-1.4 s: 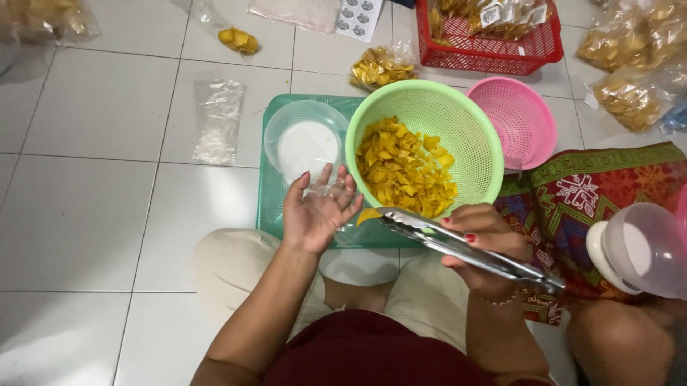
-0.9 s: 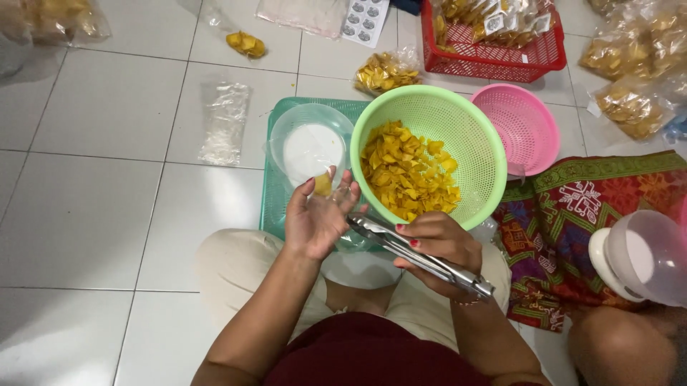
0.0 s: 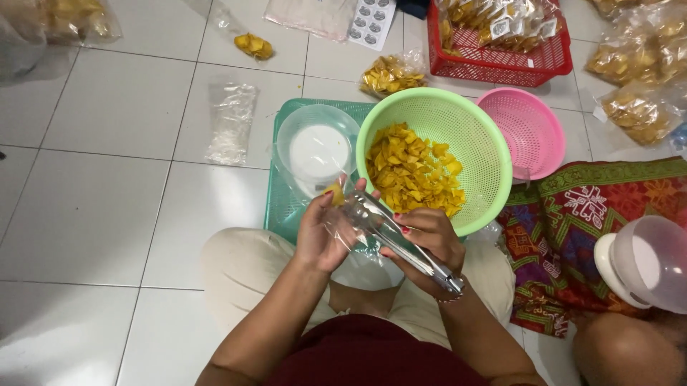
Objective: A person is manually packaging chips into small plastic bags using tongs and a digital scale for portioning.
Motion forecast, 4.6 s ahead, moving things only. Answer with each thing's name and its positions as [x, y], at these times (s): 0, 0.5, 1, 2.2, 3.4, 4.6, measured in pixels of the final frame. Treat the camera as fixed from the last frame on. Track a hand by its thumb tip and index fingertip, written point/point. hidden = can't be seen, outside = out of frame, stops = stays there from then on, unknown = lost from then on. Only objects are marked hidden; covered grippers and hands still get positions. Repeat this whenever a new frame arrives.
metal tongs: [406, 243] [412, 244] [494, 208] [435, 137] [447, 133] [453, 161]
small clear plastic bag: [346, 222] [347, 221] [337, 210] [325, 217] stops
small yellow chip: [334, 194] [337, 200] [318, 182] [306, 186] stops
left hand: [328, 192]/[341, 173] [319, 187]/[331, 173] [307, 181]/[313, 178] [295, 192]/[300, 197] stops
right hand: [382, 245]/[402, 235] [388, 242]/[405, 237] [464, 207]/[498, 196] [437, 141]/[437, 125] [439, 136]/[445, 129] [442, 163]/[455, 155]

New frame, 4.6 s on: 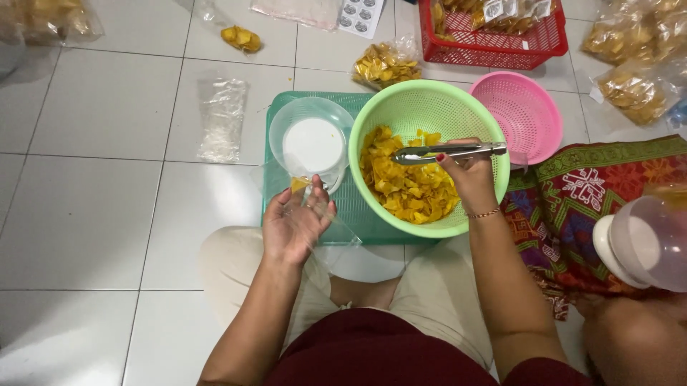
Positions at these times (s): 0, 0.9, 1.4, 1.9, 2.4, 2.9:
metal tongs: [449, 152] [431, 167] [455, 171] [419, 187] [494, 195] [434, 268]
small clear plastic bag: [319, 214] [313, 214] [315, 215] [313, 214] [305, 206] [318, 206]
small yellow chip: [299, 184] [294, 186] [294, 187] [293, 186] [280, 180] [302, 172]
left hand: [287, 189]/[291, 196] [283, 192]/[286, 199] [282, 192]/[287, 198] [281, 192]/[286, 197] [280, 187]/[284, 184] [296, 180]/[315, 165]
right hand: [438, 155]/[451, 146] [420, 174]/[430, 164] [435, 173]/[451, 163] [402, 191]/[413, 176] [483, 199]/[490, 182] [411, 280]/[429, 265]

